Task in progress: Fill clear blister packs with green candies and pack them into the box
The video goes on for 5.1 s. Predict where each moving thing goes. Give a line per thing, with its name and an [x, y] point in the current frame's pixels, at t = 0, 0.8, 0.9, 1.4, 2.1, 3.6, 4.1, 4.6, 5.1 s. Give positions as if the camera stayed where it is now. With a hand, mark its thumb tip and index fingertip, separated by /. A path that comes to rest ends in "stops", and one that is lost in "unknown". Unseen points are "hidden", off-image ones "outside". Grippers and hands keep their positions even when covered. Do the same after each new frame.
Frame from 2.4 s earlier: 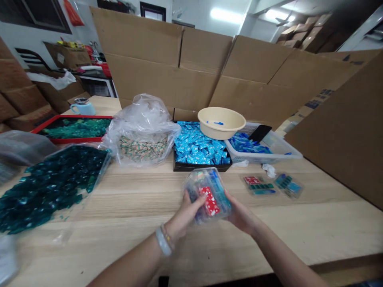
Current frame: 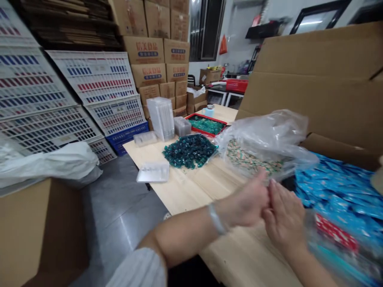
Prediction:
stack of filled blister packs: [341, 247] [341, 247] [341, 247] [341, 247] [341, 247] [341, 247] outside outside outside
small stack of empty clear blister trays: [153, 173] [212, 209] [220, 208] [219, 203] [219, 203] [219, 201] [223, 203] [230, 206] [224, 204]
right hand: [271, 211]/[272, 191] [243, 205]/[245, 196] [260, 204]/[263, 196] [206, 152]/[205, 153] [216, 161]/[217, 160] [299, 204]/[300, 198] unknown

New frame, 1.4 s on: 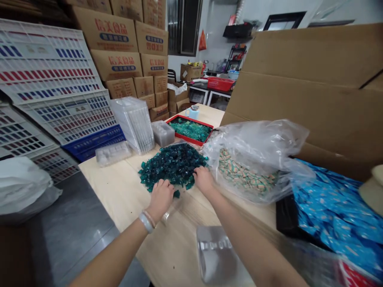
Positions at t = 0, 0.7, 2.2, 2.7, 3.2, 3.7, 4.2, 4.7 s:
stack of filled blister packs: [335, 269] [335, 269] [335, 269] outside outside stops
small stack of empty clear blister trays: [219, 254] [219, 254] [219, 247] [223, 248] [232, 250] [224, 245] [225, 247] [221, 242]
left hand: [175, 190]/[174, 192] [199, 183]/[201, 183] outside/[269, 245] outside outside/[244, 256] [225, 282]/[234, 258] [236, 264]/[236, 249] [224, 272]/[237, 244]
right hand: [195, 173]/[194, 173] [211, 190]/[211, 187] [351, 286]/[342, 266] unknown

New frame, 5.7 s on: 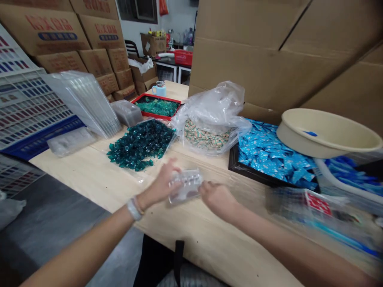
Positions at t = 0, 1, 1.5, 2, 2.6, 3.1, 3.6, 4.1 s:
small stack of empty clear blister trays: [184, 185] [182, 185] [182, 183] [179, 183] [177, 180] [174, 176] stops
left hand: [184, 186]/[185, 176] [179, 199]/[179, 199] [177, 200]/[175, 195] [174, 199]/[172, 196] [173, 194]/[176, 193] [174, 190]/[177, 181] [173, 189]/[177, 181] [172, 188]/[175, 183]
right hand: [206, 193]/[204, 193] [188, 200]/[188, 201] [215, 208]/[215, 206] [181, 198]/[181, 199] [182, 194]/[180, 192] [193, 240]/[195, 236] [180, 186]/[182, 189] [182, 184]/[183, 188]

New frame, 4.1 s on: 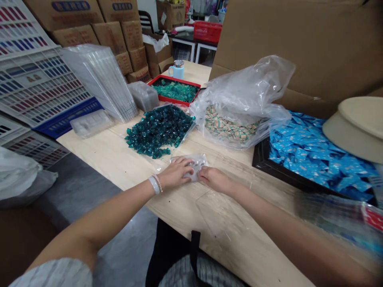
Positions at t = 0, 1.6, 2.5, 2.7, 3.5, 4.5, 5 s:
small stack of empty clear blister trays: [190, 167] [124, 158] [100, 165] [106, 150] [101, 147] stops
single clear blister tray: hidden [225, 168] [206, 143] [129, 162] hidden hidden hidden
left hand: [191, 180]/[193, 175] [143, 164]/[132, 149] [119, 160]/[111, 154] [98, 145]/[98, 139] [154, 116]/[155, 115] [203, 167]/[202, 171] [195, 162]/[197, 171]
right hand: [201, 178]/[201, 181] [232, 169]/[228, 162] [212, 139]/[209, 140] [140, 151]/[141, 154] [160, 118]/[157, 116] [205, 169]/[205, 168] [198, 170]/[195, 168]

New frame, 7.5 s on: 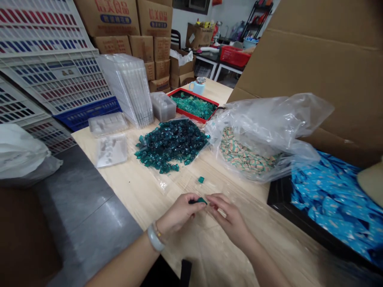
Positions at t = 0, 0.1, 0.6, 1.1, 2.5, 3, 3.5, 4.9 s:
green candy: [202, 200] [204, 200] [197, 183] hidden [195, 193] stops
green candy: hidden hidden [189, 196] [204, 185] [205, 205] [197, 197] [194, 197] [194, 197]
left hand: [208, 202]/[206, 206] [203, 197]/[205, 203] [189, 199]/[197, 194] [202, 188]/[204, 187] [194, 209]/[197, 208] [187, 216]/[190, 220] [176, 176]/[178, 173] [166, 162]/[165, 158]
right hand: [212, 207]/[204, 198] [208, 204]/[202, 197] [199, 187]/[196, 181] [206, 186]/[203, 183] [207, 209]/[203, 204] [201, 199]/[197, 197] [192, 184]/[189, 178] [184, 172]/[183, 168]

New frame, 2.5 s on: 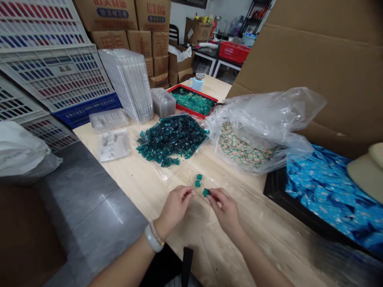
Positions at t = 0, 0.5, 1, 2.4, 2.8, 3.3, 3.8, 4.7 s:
green candy: [206, 192] [198, 187] [195, 185] stops
green candy: hidden hidden hidden [184, 167] [182, 157] [215, 160] [207, 171] [193, 191]
green candy: hidden hidden hidden [161, 150] [174, 162] [180, 177] [182, 184] [184, 193]
left hand: [195, 197]/[198, 197] [189, 204]/[192, 208] [177, 167]/[179, 165] [168, 154]/[166, 150] [178, 162]/[180, 156] [183, 174]/[184, 175] [200, 200]/[195, 206] [184, 194]/[187, 189]
right hand: [207, 196]/[204, 193] [201, 189]/[198, 187] [193, 174]/[190, 169] [185, 164]/[184, 160] [183, 158]/[182, 155] [209, 159]/[209, 158] [203, 203]/[199, 198] [196, 193]/[192, 191]

